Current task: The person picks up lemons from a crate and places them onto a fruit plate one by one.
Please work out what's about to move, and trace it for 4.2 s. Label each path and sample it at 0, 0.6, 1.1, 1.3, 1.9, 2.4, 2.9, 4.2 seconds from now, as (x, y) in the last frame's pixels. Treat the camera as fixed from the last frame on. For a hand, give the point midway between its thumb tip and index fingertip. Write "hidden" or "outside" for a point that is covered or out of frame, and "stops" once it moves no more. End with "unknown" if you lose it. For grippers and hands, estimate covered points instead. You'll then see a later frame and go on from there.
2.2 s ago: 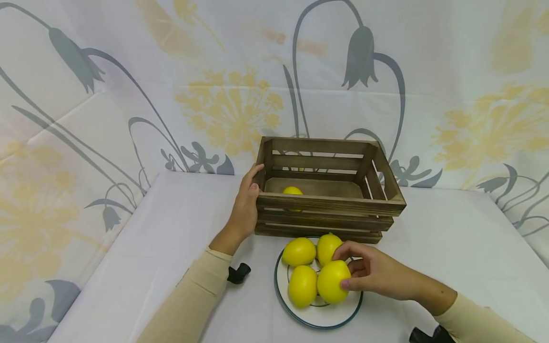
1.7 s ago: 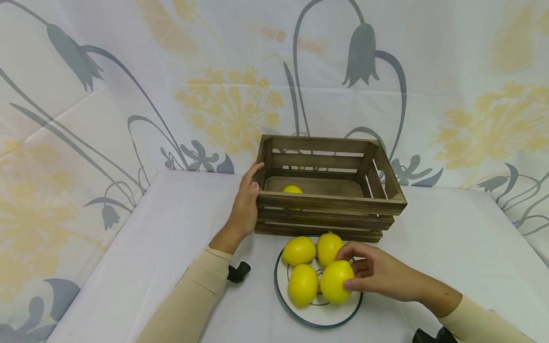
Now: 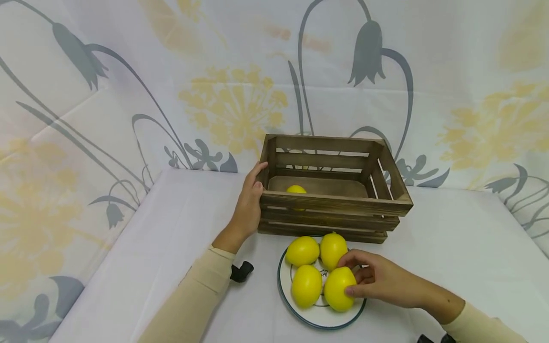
right hand: (342, 276) (343, 275) (343, 274) (347, 270) (351, 247) (346, 225) (344, 203) unknown

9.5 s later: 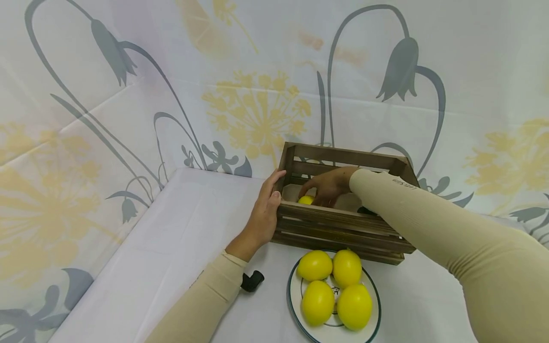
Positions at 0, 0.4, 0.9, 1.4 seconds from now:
yellow lemon: (307, 202) (310, 200) (317, 188) hidden
right hand: (307, 202) (307, 199) (314, 184) unknown

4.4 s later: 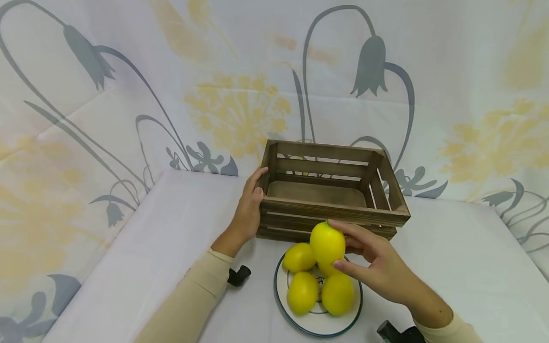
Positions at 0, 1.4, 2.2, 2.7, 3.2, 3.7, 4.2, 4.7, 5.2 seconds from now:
yellow lemon: (328, 245) (323, 256) (322, 263) (321, 269) (320, 269) (321, 269) (321, 270) (324, 274) (324, 275)
right hand: (334, 242) (324, 255) (322, 263) (322, 268) (320, 269) (320, 269) (320, 269) (322, 265) (332, 256)

